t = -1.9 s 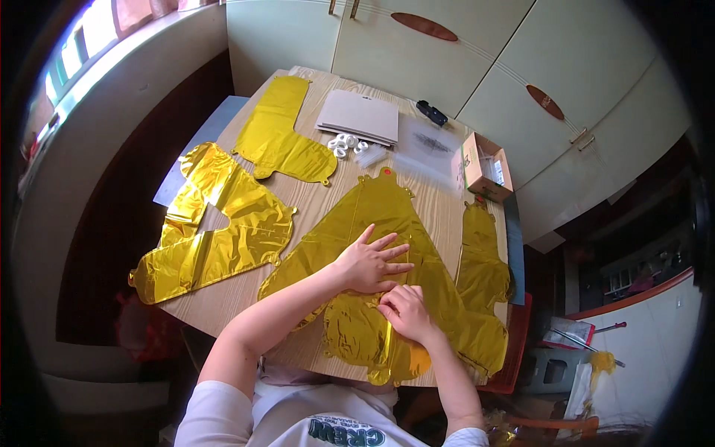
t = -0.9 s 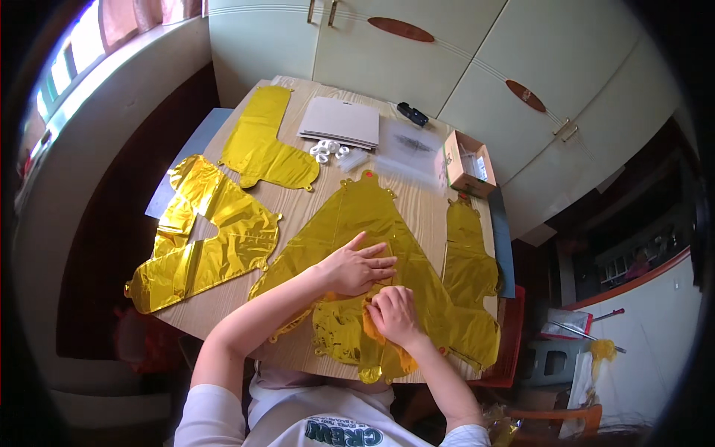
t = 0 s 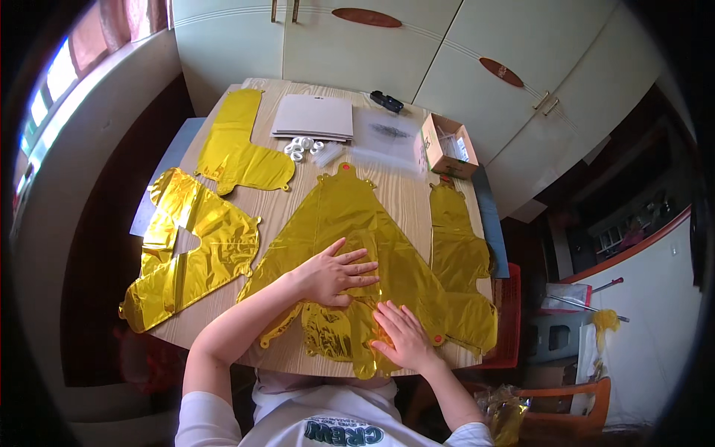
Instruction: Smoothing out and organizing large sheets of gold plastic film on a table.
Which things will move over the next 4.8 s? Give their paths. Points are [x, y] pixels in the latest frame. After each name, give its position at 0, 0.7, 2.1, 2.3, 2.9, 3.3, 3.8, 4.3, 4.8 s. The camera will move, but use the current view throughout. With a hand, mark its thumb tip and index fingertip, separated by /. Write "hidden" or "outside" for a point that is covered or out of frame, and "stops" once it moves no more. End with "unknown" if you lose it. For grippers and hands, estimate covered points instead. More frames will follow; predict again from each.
right hand: [372, 343]/[376, 312] [367, 351]/[373, 310] [397, 343]/[408, 333] [397, 350]/[410, 334] [380, 362]/[400, 336] [356, 364]/[390, 339] [370, 347]/[374, 319] [357, 355]/[363, 317] [357, 360]/[365, 307]

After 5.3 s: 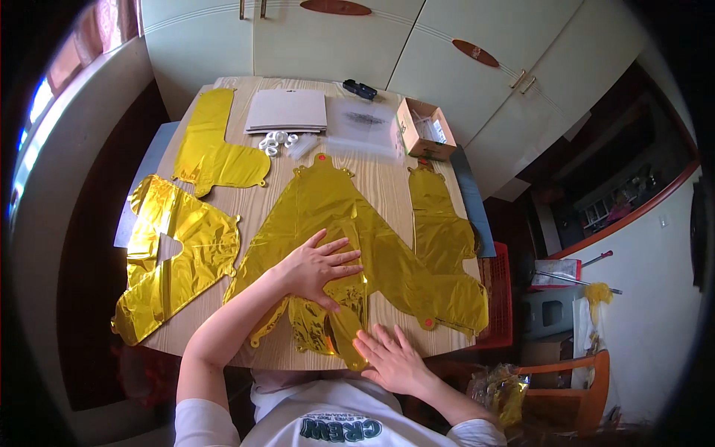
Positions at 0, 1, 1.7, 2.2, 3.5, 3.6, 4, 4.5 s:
gold foil letter balloon: [331, 263] [331, 262] [330, 261] [321, 256] [323, 254] [324, 254] [319, 252] [315, 252]
right hand: [363, 374]/[356, 341] [346, 355]/[349, 293] [359, 333]/[352, 314] [359, 236]/[358, 226] [402, 278]/[407, 248] [393, 278]/[397, 247] [325, 289]/[332, 254] [349, 272]/[344, 257]

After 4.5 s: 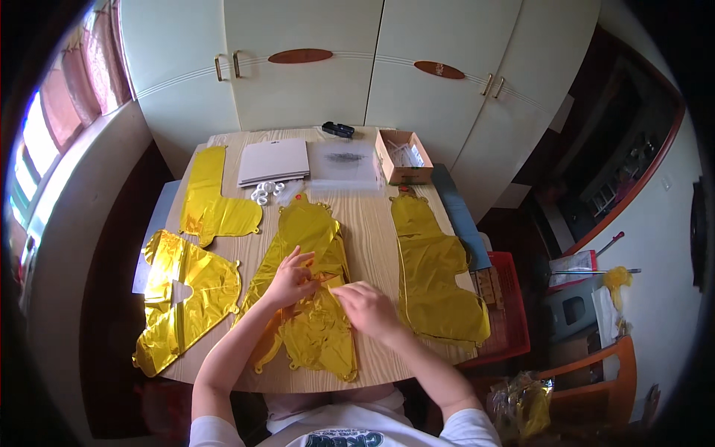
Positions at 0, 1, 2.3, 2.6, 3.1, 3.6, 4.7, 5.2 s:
left hand: [318, 286]/[310, 284] [313, 289]/[304, 289] [339, 238]/[330, 238] [337, 237]/[328, 236] [335, 235]/[326, 228] [352, 313]/[354, 299] [350, 318]/[355, 301] [350, 308]/[349, 296]
right hand: [339, 301]/[333, 288] [370, 317]/[358, 311] stops

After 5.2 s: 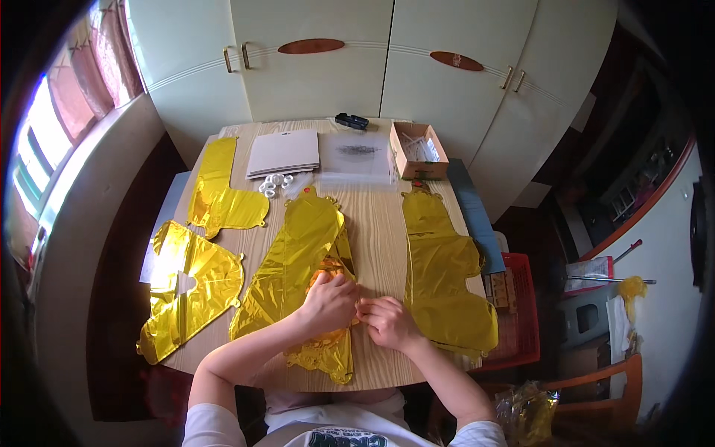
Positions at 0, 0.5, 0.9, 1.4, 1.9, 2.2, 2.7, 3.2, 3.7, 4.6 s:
left hand: [353, 308]/[353, 295] [360, 302]/[362, 281] [358, 305]/[358, 277] [355, 289]/[350, 269] [352, 264]/[346, 250] [350, 251]/[343, 241] [357, 256]/[343, 222] [358, 269]/[342, 222] [358, 264]/[343, 222] [299, 324]/[293, 276]
right hand: [368, 319]/[360, 315] [368, 320]/[362, 315] [369, 320]/[363, 317] [370, 320]/[363, 317] [371, 319]/[362, 316] [371, 320]/[362, 316] [372, 317]/[364, 315] [370, 308]/[359, 302] [376, 326]/[363, 323] [341, 293]/[357, 261]

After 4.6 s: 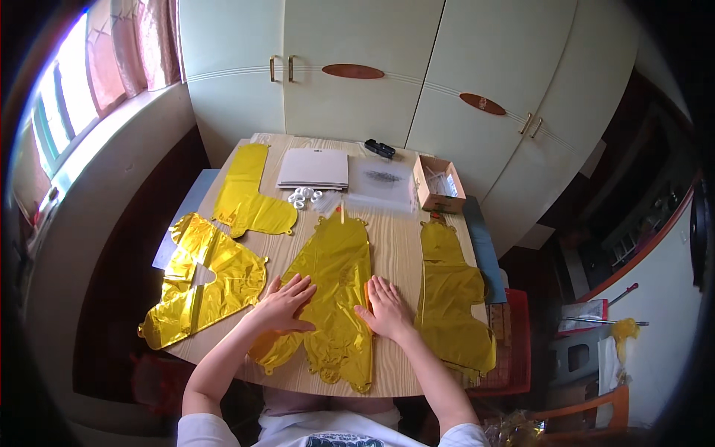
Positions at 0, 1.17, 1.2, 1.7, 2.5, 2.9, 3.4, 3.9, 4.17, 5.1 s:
left hand: [312, 330]/[313, 285] [331, 320]/[333, 281] [331, 319]/[333, 280] [332, 261]/[335, 246] [335, 233]/[339, 217] [317, 337]/[317, 302] [322, 344]/[323, 310] [323, 347]/[327, 314] [316, 349]/[319, 317] [267, 347]/[254, 343]
right hand: [356, 306]/[373, 279] [364, 299]/[387, 269] [364, 300]/[385, 271] [363, 304]/[382, 274] stops

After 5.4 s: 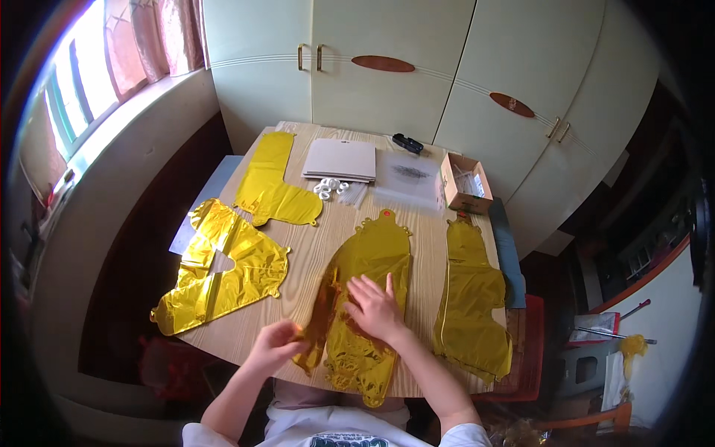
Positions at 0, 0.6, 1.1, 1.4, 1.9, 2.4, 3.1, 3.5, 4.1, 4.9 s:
left hand: [307, 343]/[303, 339] [353, 309]/[350, 287] [357, 293]/[357, 258] [354, 300]/[356, 256] unknown
right hand: [344, 305]/[351, 281] [374, 311]/[371, 300] [371, 312]/[367, 307] [369, 312]/[367, 308] [370, 312]/[368, 308] [369, 314]/[367, 306] [344, 349]/[330, 336] [347, 358]/[329, 345] [367, 325]/[374, 292] [389, 338]/[386, 320]

